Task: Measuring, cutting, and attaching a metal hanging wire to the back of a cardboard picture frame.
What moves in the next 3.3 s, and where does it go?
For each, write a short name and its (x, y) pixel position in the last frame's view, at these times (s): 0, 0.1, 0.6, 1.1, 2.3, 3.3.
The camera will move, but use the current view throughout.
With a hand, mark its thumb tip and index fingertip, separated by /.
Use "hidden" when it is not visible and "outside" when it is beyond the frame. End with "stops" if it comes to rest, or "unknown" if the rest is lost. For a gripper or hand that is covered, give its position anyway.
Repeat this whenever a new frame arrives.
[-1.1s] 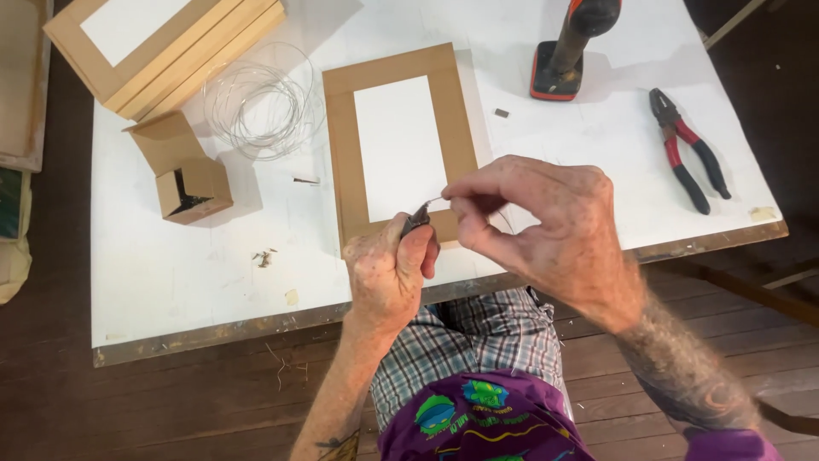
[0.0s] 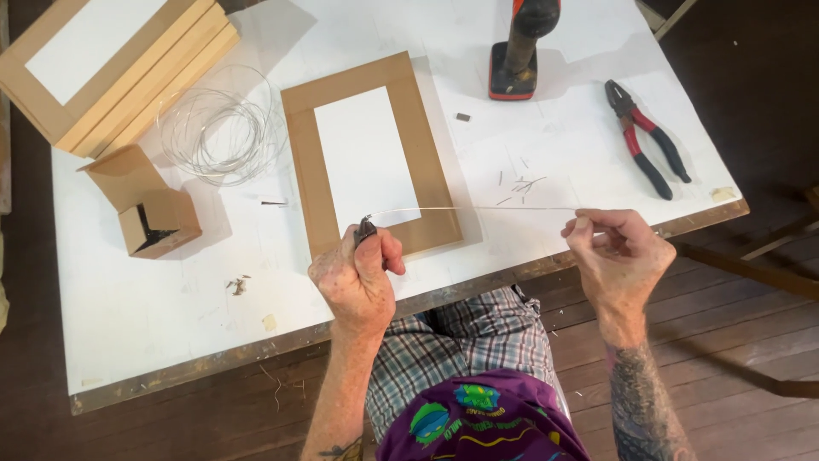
small red-handled cutting pliers: (365, 234) (363, 231) (471, 216) (604, 132) (474, 159) (474, 159)
short length of thin metal wire: (473, 207) (479, 203) (537, 213) (753, 93) (332, 213) (389, 182)
left hand: (366, 233)/(395, 257) (366, 234)/(394, 256) (474, 223)/(473, 265) (572, 135)/(575, 142) (293, 246)/(295, 241) (317, 256)/(313, 243)
right hand: (579, 214)/(582, 213) (581, 220)/(584, 220) (537, 225)/(514, 191) (729, 117)/(689, 134) (326, 229)/(308, 224) (345, 239)/(345, 238)

